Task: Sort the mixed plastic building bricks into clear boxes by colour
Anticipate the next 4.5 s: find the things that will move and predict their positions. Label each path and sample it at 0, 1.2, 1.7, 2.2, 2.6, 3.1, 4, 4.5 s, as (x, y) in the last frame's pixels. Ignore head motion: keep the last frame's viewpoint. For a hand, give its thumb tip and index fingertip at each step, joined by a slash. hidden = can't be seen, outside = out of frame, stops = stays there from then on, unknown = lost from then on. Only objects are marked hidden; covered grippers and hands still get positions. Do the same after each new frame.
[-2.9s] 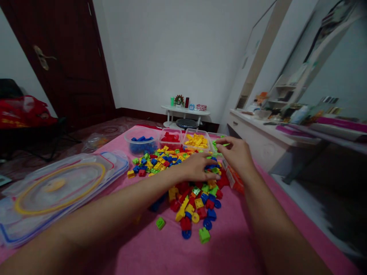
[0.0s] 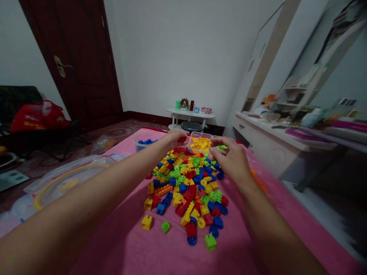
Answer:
left hand: (188, 136)/(189, 133) (181, 163)/(181, 160) (180, 163)/(182, 161) (190, 152)/(193, 155) (197, 148)/(202, 159) unknown
right hand: (212, 148)/(211, 142) (209, 172)/(204, 171) (211, 181)/(207, 179) (209, 169)/(208, 169) (195, 162)/(192, 153) (219, 147)/(218, 139) (202, 170)/(199, 164) (202, 153)/(200, 149)

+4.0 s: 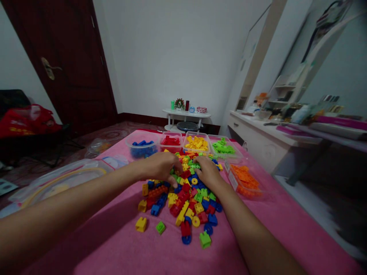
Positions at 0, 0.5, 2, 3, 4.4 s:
left hand: (176, 182)/(182, 174) (191, 156)/(185, 164) (179, 153)/(180, 162) (182, 169)/(180, 168) (185, 154)/(183, 156)
right hand: (197, 169)/(194, 163) (195, 152)/(193, 149) (214, 138)/(216, 135) (202, 168)/(196, 166) (182, 167)/(178, 156)

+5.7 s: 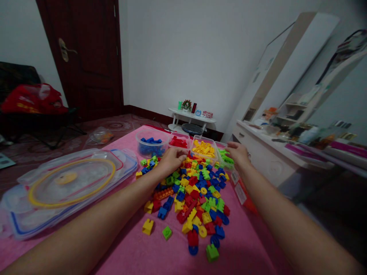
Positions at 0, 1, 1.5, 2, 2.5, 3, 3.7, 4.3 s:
long orange brick: (163, 194) (169, 195) (230, 168) hidden hidden hidden hidden hidden
left hand: (185, 157)/(188, 157) (190, 159)/(193, 154) (190, 166)/(188, 174) (190, 161)/(186, 167) (194, 183)/(200, 182) (189, 178)/(191, 177) (185, 174)/(189, 175) (188, 165)/(189, 164)
right hand: (225, 148)/(224, 143) (176, 198)/(166, 194) (235, 159)/(231, 163) (245, 168)/(245, 166) (205, 189)/(197, 185) (211, 193)/(209, 193) (210, 205)/(207, 204) (204, 200)/(206, 200)

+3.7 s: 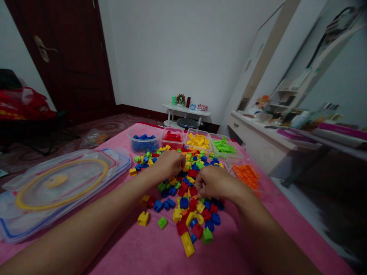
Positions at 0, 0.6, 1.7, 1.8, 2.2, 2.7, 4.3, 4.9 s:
flat orange brick: hidden hidden hidden hidden hidden hidden (189, 166) (200, 161)
left hand: (178, 166)/(183, 167) (181, 157)/(182, 156) (190, 150)/(192, 147) (193, 149)/(195, 147) (197, 153)/(194, 149) (197, 157)/(193, 153) (175, 156)/(185, 155) (174, 162)/(180, 158)
right hand: (203, 193)/(200, 192) (197, 189)/(199, 189) (211, 157)/(208, 157) (212, 156)/(209, 157) (210, 155)/(207, 157) (209, 156)/(206, 157) (196, 171)/(185, 160) (204, 163)/(201, 163)

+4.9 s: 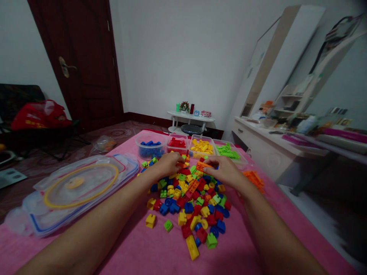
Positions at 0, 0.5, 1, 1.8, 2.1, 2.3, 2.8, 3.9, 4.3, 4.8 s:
flat orange brick: (194, 186) (194, 186) (194, 186) (195, 184) (198, 162) (202, 162) (252, 162) hidden hidden hidden
left hand: (179, 167)/(184, 164) (181, 161)/(184, 160) (197, 158)/(197, 152) (195, 191)/(197, 182) (200, 168)/(198, 163) (202, 159)/(202, 162) (180, 163)/(184, 162) (202, 163)/(199, 159) (190, 164)/(192, 162) (186, 174)/(190, 174)
right hand: (207, 168)/(204, 168) (246, 158)/(249, 155) (196, 169)/(193, 153) (220, 166)/(216, 158) (197, 171)/(198, 155) (199, 167)/(199, 154) (247, 165)/(251, 161) (207, 164)/(204, 163) (217, 169)/(211, 165) (207, 175)/(200, 170)

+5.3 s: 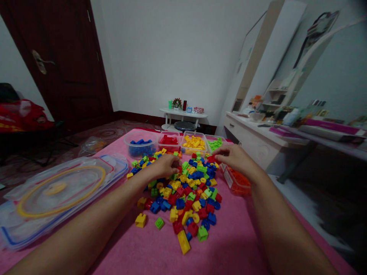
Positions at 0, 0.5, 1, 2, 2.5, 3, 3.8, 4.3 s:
green studded brick: hidden hidden hidden (185, 167) (185, 167) (186, 167) (191, 153) (194, 150)
left hand: (178, 172)/(180, 170) (182, 163)/(184, 159) (192, 161)/(194, 162) (181, 149)/(183, 149) (176, 170)/(179, 170) (181, 172)/(181, 171) (188, 157)/(186, 151) (181, 149)/(183, 146)
right hand: (217, 158)/(213, 157) (201, 163)/(195, 162) (195, 161)/(187, 159) (194, 174)/(190, 170) (202, 170)/(195, 166) unknown

